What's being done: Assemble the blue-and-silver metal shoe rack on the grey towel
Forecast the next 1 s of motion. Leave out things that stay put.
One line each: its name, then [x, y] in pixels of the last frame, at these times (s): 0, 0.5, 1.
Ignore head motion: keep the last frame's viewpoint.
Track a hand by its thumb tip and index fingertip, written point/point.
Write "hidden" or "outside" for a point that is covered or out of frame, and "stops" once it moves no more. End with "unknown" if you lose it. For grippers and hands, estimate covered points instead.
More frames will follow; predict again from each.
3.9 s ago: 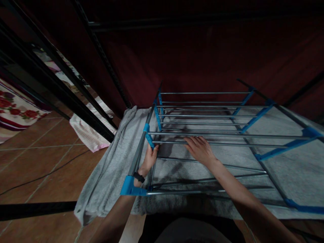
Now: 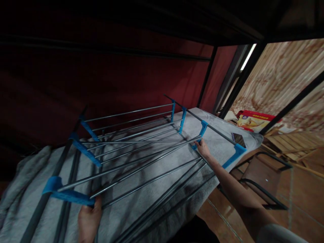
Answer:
right hand: [197, 142]/[198, 141] [196, 157]/[195, 150] [174, 154]/[170, 153]

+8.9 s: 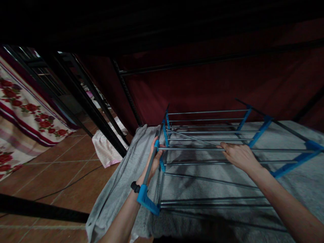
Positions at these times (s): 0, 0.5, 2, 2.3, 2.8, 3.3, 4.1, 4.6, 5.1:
silver metal rod: [205, 142] [205, 142] [205, 142] [209, 153] [212, 159] [229, 180] [229, 148] [232, 124] [245, 137]
left hand: [162, 150]/[157, 138] [162, 150]/[159, 139] [160, 166]/[153, 155] [160, 171]/[156, 165] [158, 175]/[162, 172] [160, 175]/[162, 172] unknown
right hand: [224, 149]/[222, 148] [224, 150]/[221, 147] [252, 176]/[244, 167] [235, 166]/[229, 163] [229, 166]/[223, 163] [265, 198]/[261, 197] [297, 198]/[300, 197] [270, 174]/[272, 182] [249, 141]/[253, 142]

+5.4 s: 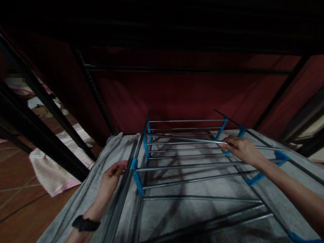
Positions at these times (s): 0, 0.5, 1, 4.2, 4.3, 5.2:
blue-and-silver metal shoe rack: [200, 169] [200, 169] hidden [209, 151] stops
silver metal rod: [215, 142] [212, 140] [215, 138] [196, 132] stops
left hand: [126, 164]/[127, 164] [141, 128]/[140, 130] unknown
right hand: [221, 144]/[222, 145] [221, 144]/[221, 145] [221, 143]/[219, 142] [205, 134]/[204, 134] [206, 133]/[205, 134] [237, 128]/[235, 130]

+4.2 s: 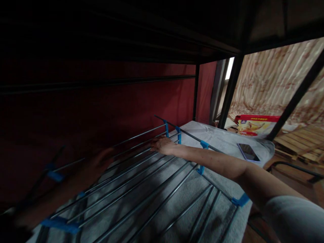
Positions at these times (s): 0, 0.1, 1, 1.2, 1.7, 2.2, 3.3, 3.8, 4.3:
blue-and-silver metal shoe rack: [149, 181] [149, 181] [149, 181] [157, 170] [156, 165] [158, 166] [155, 168] stops
silver metal rod: [137, 155] [138, 155] [136, 156] [134, 159] [135, 160] hidden [132, 161] stops
right hand: [150, 150]/[150, 150] [150, 150]/[151, 150] [177, 130]/[177, 133] [176, 130]/[177, 133] [175, 130]/[177, 132] [177, 135]/[177, 134] [175, 130]/[176, 132] [175, 131]/[176, 133] [174, 133]/[176, 134]

